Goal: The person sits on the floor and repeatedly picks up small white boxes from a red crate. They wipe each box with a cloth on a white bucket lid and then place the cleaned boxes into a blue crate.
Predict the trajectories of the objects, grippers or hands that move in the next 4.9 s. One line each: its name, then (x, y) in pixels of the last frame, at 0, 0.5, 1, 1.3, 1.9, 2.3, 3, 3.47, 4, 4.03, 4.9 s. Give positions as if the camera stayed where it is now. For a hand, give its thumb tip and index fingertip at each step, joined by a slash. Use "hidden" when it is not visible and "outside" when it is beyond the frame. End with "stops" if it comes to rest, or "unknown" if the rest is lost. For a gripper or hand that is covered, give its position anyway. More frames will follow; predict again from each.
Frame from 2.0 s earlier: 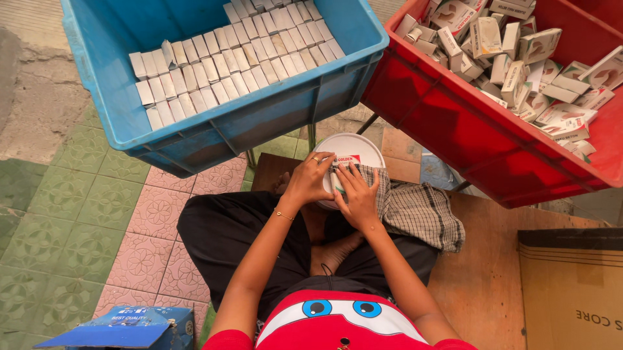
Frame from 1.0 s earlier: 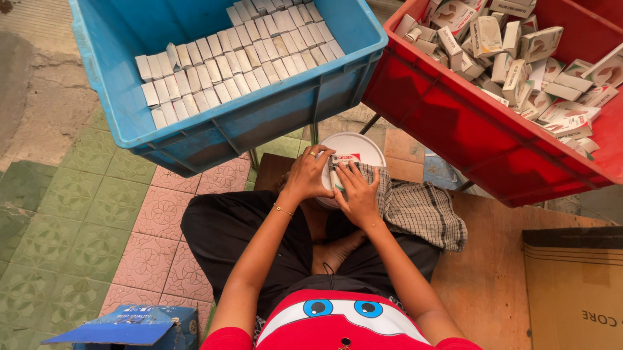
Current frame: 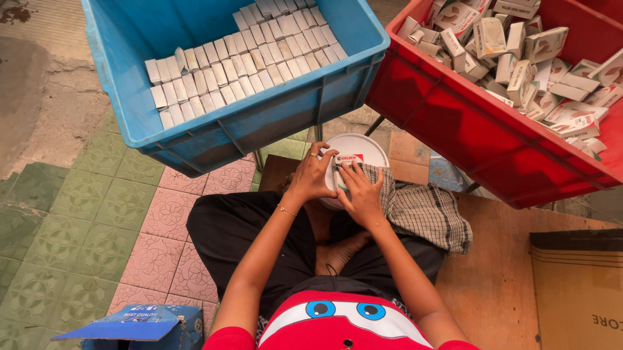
small white printed box pack: (349, 170) (350, 171) (349, 172) (348, 173) (342, 168) (298, 122) outside (215, 14) (227, 26) (228, 25) (228, 19)
left hand: (335, 194)/(337, 153) (339, 195)/(347, 155) (338, 196)/(345, 155) (337, 198)/(343, 156) (341, 169)/(320, 157) (296, 134)/(274, 107) outside outside outside/(216, 8) outside/(217, 7) outside/(220, 1)
right hand: (337, 189)/(339, 170) (333, 199)/(335, 176) (346, 182)/(345, 165) (356, 173)/(357, 153) (351, 169)/(360, 160) (309, 135)/(321, 106) outside outside/(222, 14) (228, 37)/(240, 45) (230, 40)/(241, 45) (234, 55)/(238, 36)

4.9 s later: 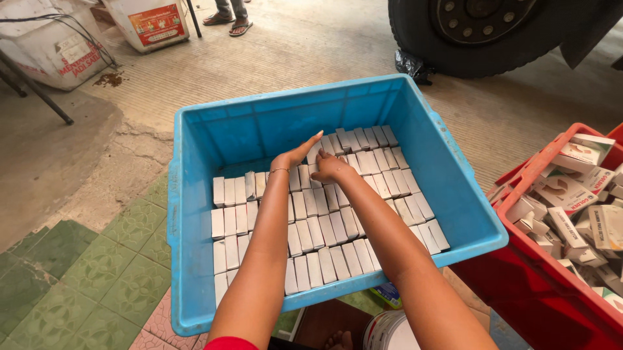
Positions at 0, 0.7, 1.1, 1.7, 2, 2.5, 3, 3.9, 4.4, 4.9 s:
left hand: (331, 128)/(316, 137) (328, 145)/(302, 140) (378, 169)/(351, 141) outside/(613, 229) outside outside outside outside outside outside
right hand: (311, 176)/(318, 155) (314, 166)/(323, 159) (366, 188)/(364, 175) outside outside outside outside outside outside outside

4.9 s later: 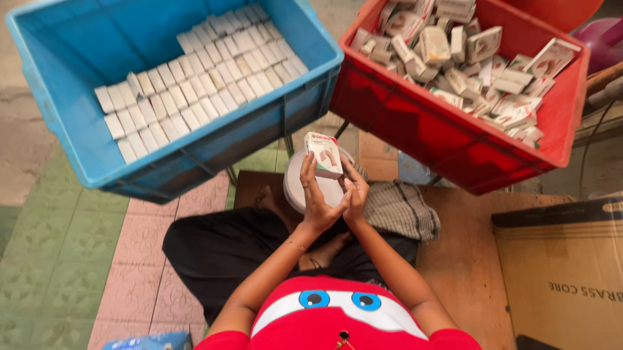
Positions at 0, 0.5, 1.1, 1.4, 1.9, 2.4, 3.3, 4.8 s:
small white printed box: (324, 155) (321, 174) stops
left hand: (352, 193)/(315, 159) (325, 208)/(305, 178) (320, 197)/(315, 154) (316, 200)/(316, 157) (314, 201)/(318, 159) (312, 202)/(319, 159) (312, 203)/(319, 159) (314, 203)/(316, 150)
right hand: (345, 179)/(340, 156) (339, 184)/(336, 172) (329, 176)/(320, 172) (314, 188)/(312, 168) (316, 192)/(311, 175) (309, 215)/(307, 186) (317, 212)/(311, 190) (305, 201)/(312, 173)

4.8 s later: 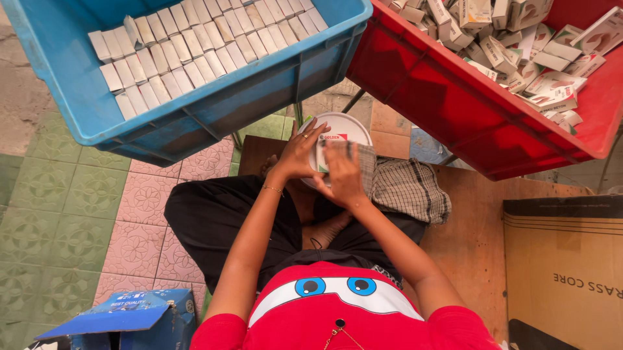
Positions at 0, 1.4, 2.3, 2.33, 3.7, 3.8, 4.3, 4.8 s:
checkered cloth: (401, 185) (410, 187) (407, 183) (410, 183) (418, 193) (421, 194) (414, 193) (416, 188)
left hand: (322, 179)/(328, 123) (322, 178)/(331, 132) (323, 178)/(331, 131) (323, 178)/(331, 131) (345, 181)/(349, 127) (345, 176)/(352, 131) (334, 179)/(339, 129) (332, 176)/(333, 127)
right hand: (313, 177)/(323, 148) (331, 173)/(330, 151) (318, 177)/(317, 155) (324, 171)/(324, 150) (357, 164)/(351, 160) (364, 156)/(360, 153) (330, 185)/(331, 150) (342, 178)/(330, 148)

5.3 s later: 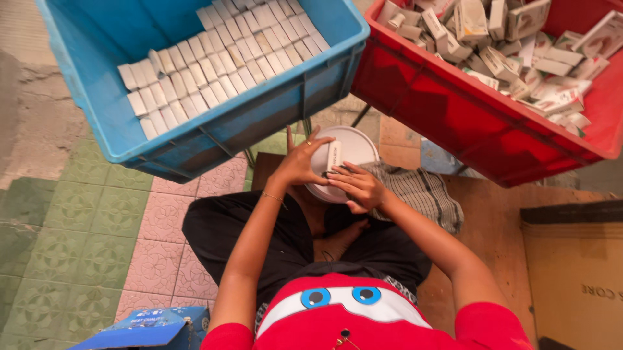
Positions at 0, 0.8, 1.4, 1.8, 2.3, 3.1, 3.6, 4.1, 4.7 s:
left hand: (329, 186)/(333, 141) (332, 187)/(335, 142) (331, 188)/(333, 142) (344, 186)/(340, 140) (325, 188)/(323, 140) (333, 184)/(332, 141) (337, 187)/(332, 142) (327, 174)/(331, 142) (334, 188)/(330, 143)
right hand: (347, 205)/(329, 182) (338, 197)/(323, 171) (340, 179)/(329, 156) (353, 170)/(341, 146) (337, 180)/(337, 156) (322, 192)/(320, 170) (338, 166)/(340, 146) (311, 193)/(315, 168) (321, 182)/(331, 155)

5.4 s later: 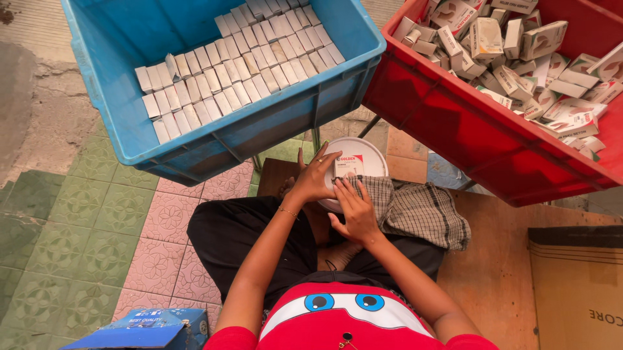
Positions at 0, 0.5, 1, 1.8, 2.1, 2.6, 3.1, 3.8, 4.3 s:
right hand: (326, 214)/(332, 187) (344, 175)/(350, 156) (328, 193)/(336, 169) (329, 199)/(340, 168) (332, 205)/(337, 177) (337, 193)/(341, 169) (330, 196)/(340, 165) (337, 198)/(350, 171) (345, 191)/(350, 168)

